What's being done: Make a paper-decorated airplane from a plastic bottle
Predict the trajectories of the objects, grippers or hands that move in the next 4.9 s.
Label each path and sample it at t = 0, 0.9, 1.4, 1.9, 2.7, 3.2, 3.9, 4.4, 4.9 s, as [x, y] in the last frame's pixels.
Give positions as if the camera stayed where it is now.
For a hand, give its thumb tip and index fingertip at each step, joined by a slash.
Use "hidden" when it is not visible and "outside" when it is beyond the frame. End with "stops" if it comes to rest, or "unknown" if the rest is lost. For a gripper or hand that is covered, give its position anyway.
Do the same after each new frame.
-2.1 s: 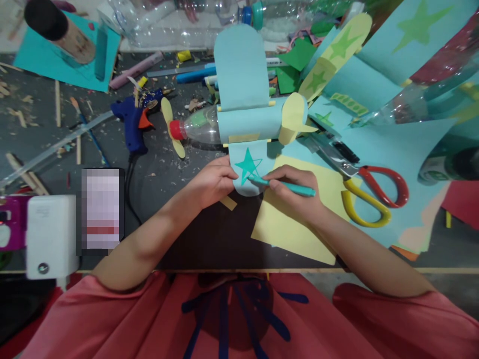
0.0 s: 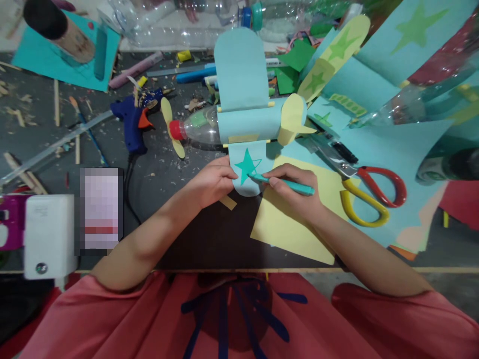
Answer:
teal marker pen: [283, 183] [290, 179] [288, 180] [291, 175] [287, 179] [286, 177] [286, 177] [285, 178] [292, 175]
right hand: [268, 179]/[263, 183] [269, 173]/[267, 176] [269, 174]/[266, 175] [272, 171]/[268, 173] [269, 171]/[265, 173] [268, 172]/[264, 173] [268, 171]/[263, 173] [267, 172]/[263, 172] [273, 168]/[269, 171]

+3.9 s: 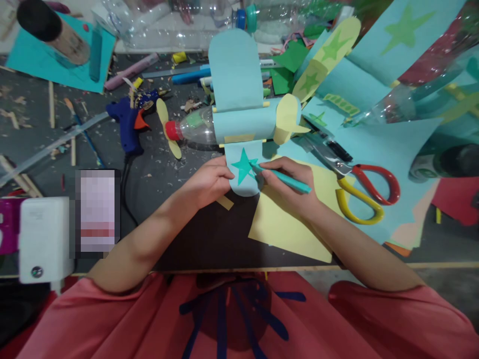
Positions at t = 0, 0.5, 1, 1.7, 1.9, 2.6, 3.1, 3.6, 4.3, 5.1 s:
teal marker pen: [281, 177] [281, 177] [288, 174] [288, 175] [296, 175] [283, 182] [285, 180] [286, 180] [297, 162] [289, 161]
right hand: [264, 171]/[259, 172] [263, 172]/[259, 172] [269, 167]/[265, 171] [269, 171]/[265, 174] [273, 169]/[269, 172] [264, 176]/[261, 180] [264, 175]/[262, 180] [265, 175]/[264, 181] [275, 154]/[274, 163] [257, 160]/[272, 170]

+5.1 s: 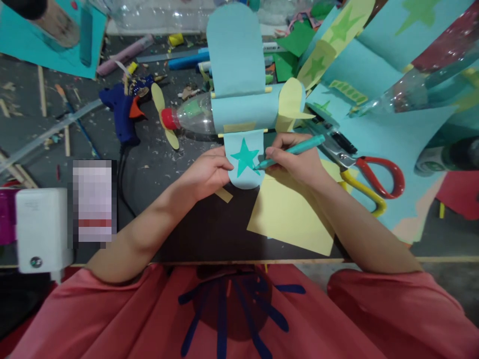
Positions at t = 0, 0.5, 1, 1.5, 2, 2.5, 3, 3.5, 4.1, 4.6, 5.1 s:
right hand: [257, 151]/[273, 162] [264, 153]/[276, 162] [262, 152]/[274, 162] [262, 151]/[273, 160] [265, 150]/[273, 158] [262, 148]/[275, 157] [270, 155]/[277, 162] [267, 156]/[280, 163] [266, 155]/[277, 163] [256, 154]/[270, 161] [262, 154]/[273, 163]

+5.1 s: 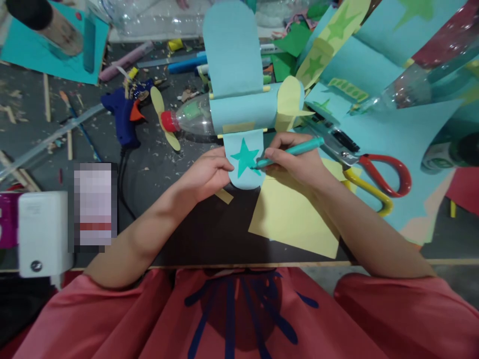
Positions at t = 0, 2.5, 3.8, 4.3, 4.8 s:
plastic bottle airplane with light blue paper wings: [238, 112] [242, 85] [239, 82] [201, 85] [242, 135]
teal marker pen: [289, 153] [313, 72] [273, 135] [364, 139] [315, 147]
left hand: [237, 170]/[249, 151] [213, 132]/[227, 124] [228, 134]/[216, 113] [135, 99]/[149, 93] [170, 110]/[188, 107]
right hand: [262, 154]/[273, 162] [269, 103]/[288, 64] [232, 155]/[239, 116] [314, 150]/[320, 120] [280, 161]/[288, 141]

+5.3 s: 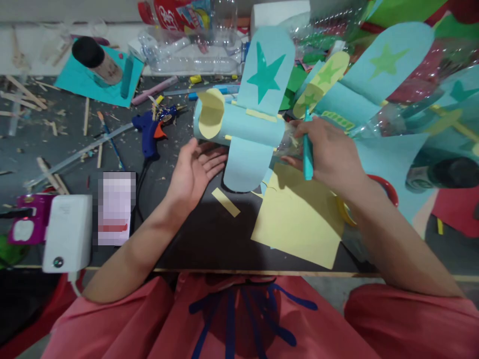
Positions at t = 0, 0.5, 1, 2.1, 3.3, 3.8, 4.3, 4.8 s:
teal marker pen: [308, 147] [295, 140] [307, 167] [267, 178] [285, 173] [309, 177] [298, 174] [287, 182]
left hand: [196, 133]/[213, 145] [243, 158]/[255, 159] [241, 161]/[256, 162] [238, 162]/[258, 154] [237, 162]/[252, 153] [239, 164]/[253, 155] [238, 159]/[251, 151] [238, 159]/[254, 152]
right hand: [280, 157]/[289, 144] [278, 146]/[279, 139] [276, 161]/[270, 162] [248, 177]/[246, 175] [264, 170]/[264, 172] [278, 170]/[279, 168] [273, 167]/[274, 165] [267, 175]/[266, 173]

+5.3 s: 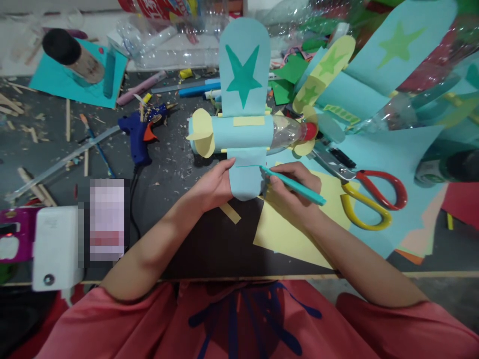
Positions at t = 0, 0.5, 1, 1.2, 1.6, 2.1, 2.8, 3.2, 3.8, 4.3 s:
teal marker pen: [294, 185] [275, 196] [289, 190] [282, 177] [278, 175] [272, 187] [284, 175] [279, 178] [290, 190] [267, 185]
right hand: [271, 178]/[269, 176] [256, 190]/[253, 188] [263, 185]/[260, 181] [270, 175]/[258, 167] [265, 174]/[254, 164] [258, 182]/[246, 182] [271, 173]/[262, 165] [266, 174]/[256, 171] [275, 179]/[270, 197] [251, 187]/[245, 179]

